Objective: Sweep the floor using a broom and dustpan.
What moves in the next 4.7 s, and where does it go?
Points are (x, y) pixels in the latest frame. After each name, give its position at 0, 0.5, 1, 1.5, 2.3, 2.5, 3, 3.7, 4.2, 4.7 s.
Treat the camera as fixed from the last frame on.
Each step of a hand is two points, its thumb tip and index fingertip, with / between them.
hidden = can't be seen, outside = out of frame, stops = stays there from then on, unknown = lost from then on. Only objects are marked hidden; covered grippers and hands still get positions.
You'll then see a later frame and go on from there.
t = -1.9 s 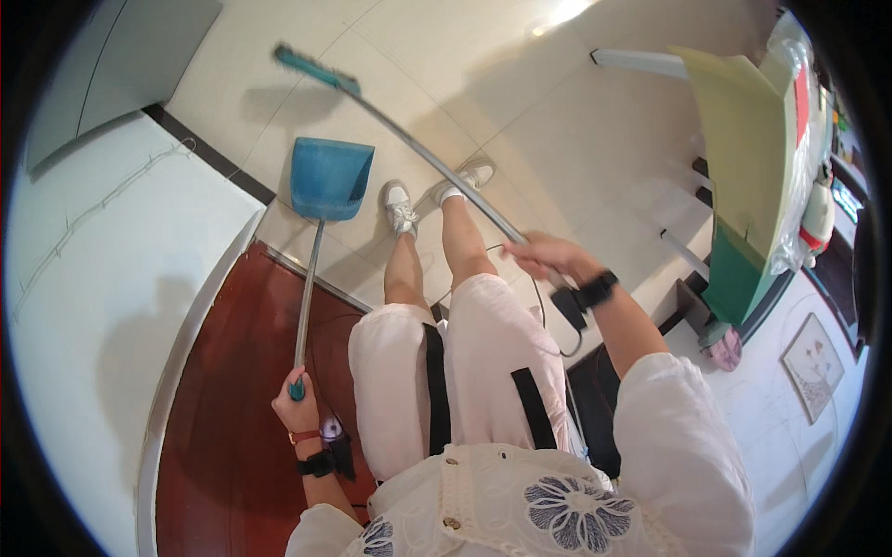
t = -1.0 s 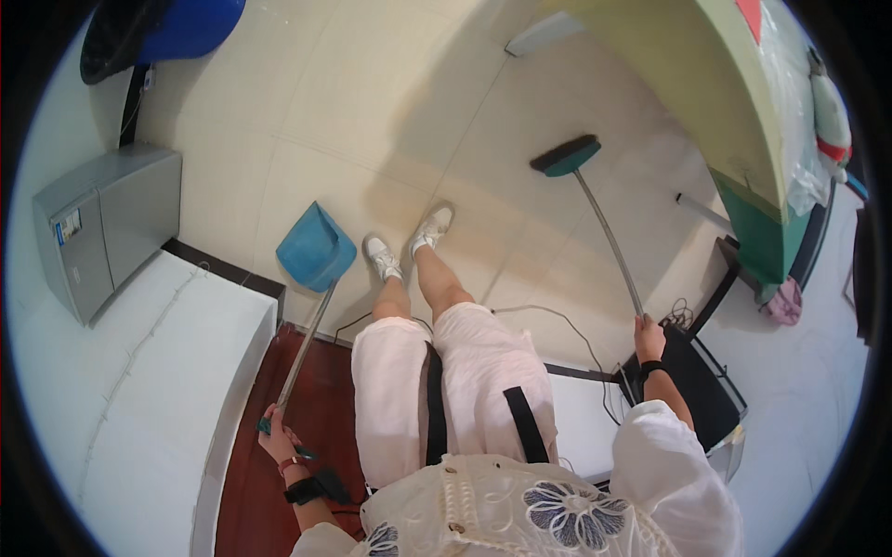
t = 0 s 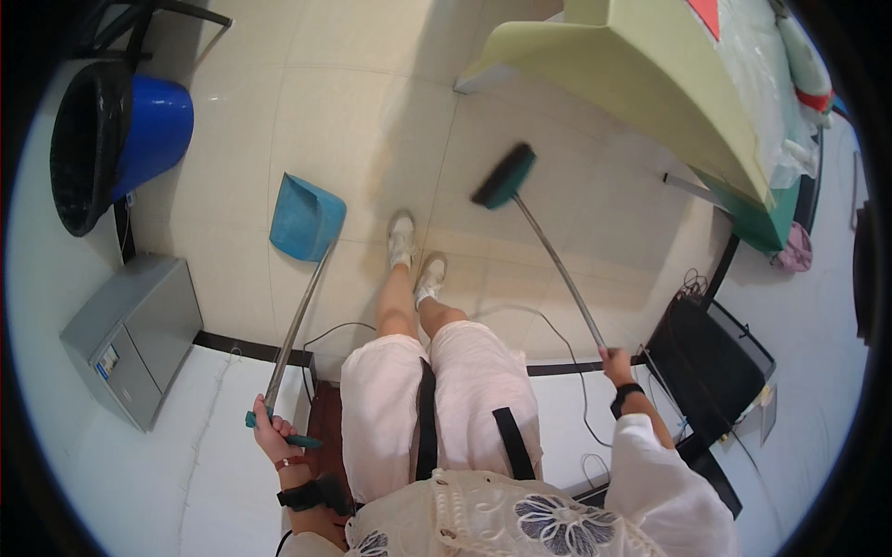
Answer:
green broom with metal handle: (539, 233) (378, 130) (447, 175) (449, 115) (403, 175) (416, 174) (634, 261) (604, 193) (632, 180) (623, 163)
blue long-handled dustpan: (316, 241) (294, 221) (301, 222) (326, 220) (324, 233) (331, 242) (368, 251) (490, 234) (487, 229) (467, 231)
left hand: (255, 398)/(262, 392) (225, 377)/(232, 371) (227, 359)/(236, 357) (238, 356)/(246, 352) (227, 352)/(234, 352) (226, 352)/(237, 355) (271, 377)/(288, 376) (407, 336)/(410, 337) (407, 349)/(410, 350) (385, 347)/(386, 349)
right hand: (599, 341)/(604, 354) (492, 211)/(505, 219) (505, 293)/(511, 310) (486, 240)/(486, 259) (472, 261)/(474, 264) (473, 227)/(471, 230) (659, 338)/(657, 345) (654, 258)/(653, 264) (680, 266)/(677, 268) (638, 219)/(634, 222)

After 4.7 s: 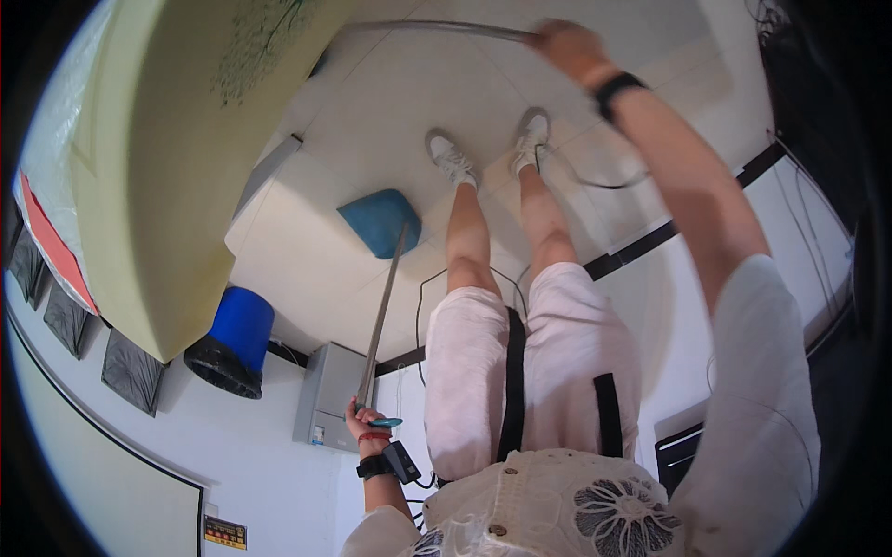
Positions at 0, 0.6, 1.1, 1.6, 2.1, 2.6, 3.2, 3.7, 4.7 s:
green broom with metal handle: (411, 24) (442, 77) (640, 46) (615, 27) outside (685, 37) (626, 37) outside (688, 12)
blue long-handled dustpan: (392, 240) (398, 232) (405, 234) (393, 203) (392, 176) (392, 171) (405, 159) (393, 168) (427, 147)
left hand: (350, 395)/(353, 394) (346, 387)/(350, 395) (343, 381)/(350, 393) (306, 354)/(312, 362) (278, 328)/(283, 336) (267, 309)/(276, 308) (281, 291)/(284, 301) (255, 291)/(264, 300) (262, 257)/(277, 272)
right hand: (526, 39)/(540, 38) (558, 120)/(555, 118) (735, 140)/(739, 145) (700, 127)/(699, 129) (636, 47)/(635, 51) (755, 189)/(751, 190) (687, 181)/(683, 195) (693, 107)/(686, 113) (706, 116)/(702, 125)

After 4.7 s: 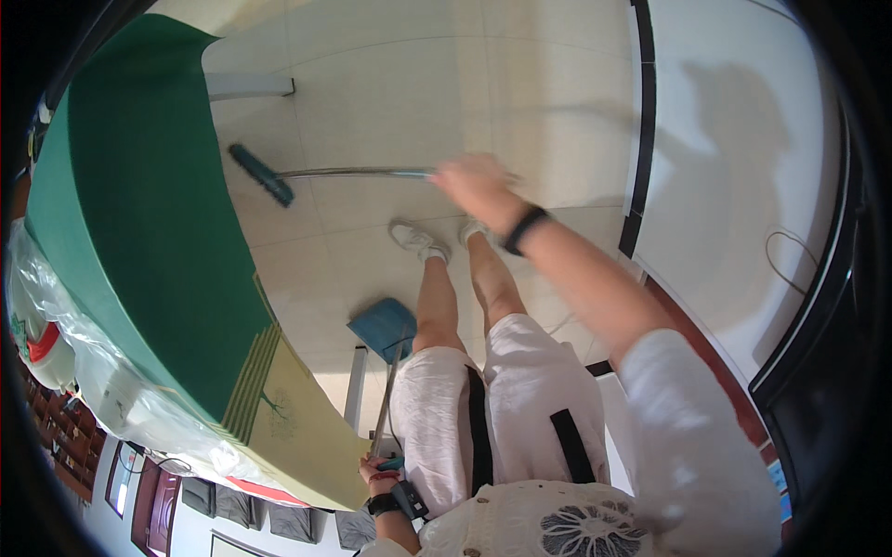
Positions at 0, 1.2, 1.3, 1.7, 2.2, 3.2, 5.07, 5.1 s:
green broom with metal handle: (334, 171) (465, 97) (525, 126) (607, 157) outside outside (606, 14) (610, 35)
blue long-handled dustpan: (392, 343) (355, 241) (353, 229) (370, 123) (351, 30) (403, 18) outside outside
left hand: (358, 449)/(366, 453) (331, 420)/(332, 415) (335, 414)/(335, 409) (312, 368)/(316, 360) (217, 250)/(231, 243) (223, 152)/(229, 146) unknown
right hand: (446, 181)/(459, 182) (573, 161)/(585, 173) (634, 225)/(638, 237) (686, 286)/(686, 297) outside outside/(541, 6) (666, 134)/(663, 151) (663, 166)/(659, 178)

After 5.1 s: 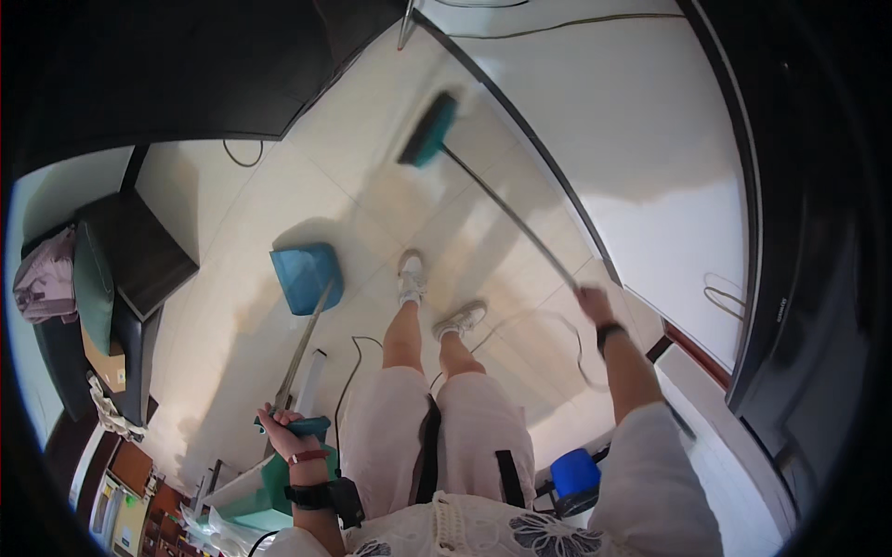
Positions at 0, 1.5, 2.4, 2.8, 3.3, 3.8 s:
green broom with metal handle: (481, 185) (510, 250) (546, 340) (505, 215) (577, 315) (531, 361)
blue long-handled dustpan: (314, 294) (360, 274) (408, 286) (413, 284) (447, 308) (491, 304)
left hand: (257, 405)/(267, 398) (263, 382)/(275, 377) (266, 375)/(277, 371) (272, 385)/(283, 379) (323, 387)/(327, 380) (379, 392)/(377, 378)
right hand: (577, 291)/(581, 295) (561, 382)/(564, 391) (553, 442)/(551, 450) (524, 275)/(524, 280) (586, 402)/(582, 406) (505, 455)/(495, 466)

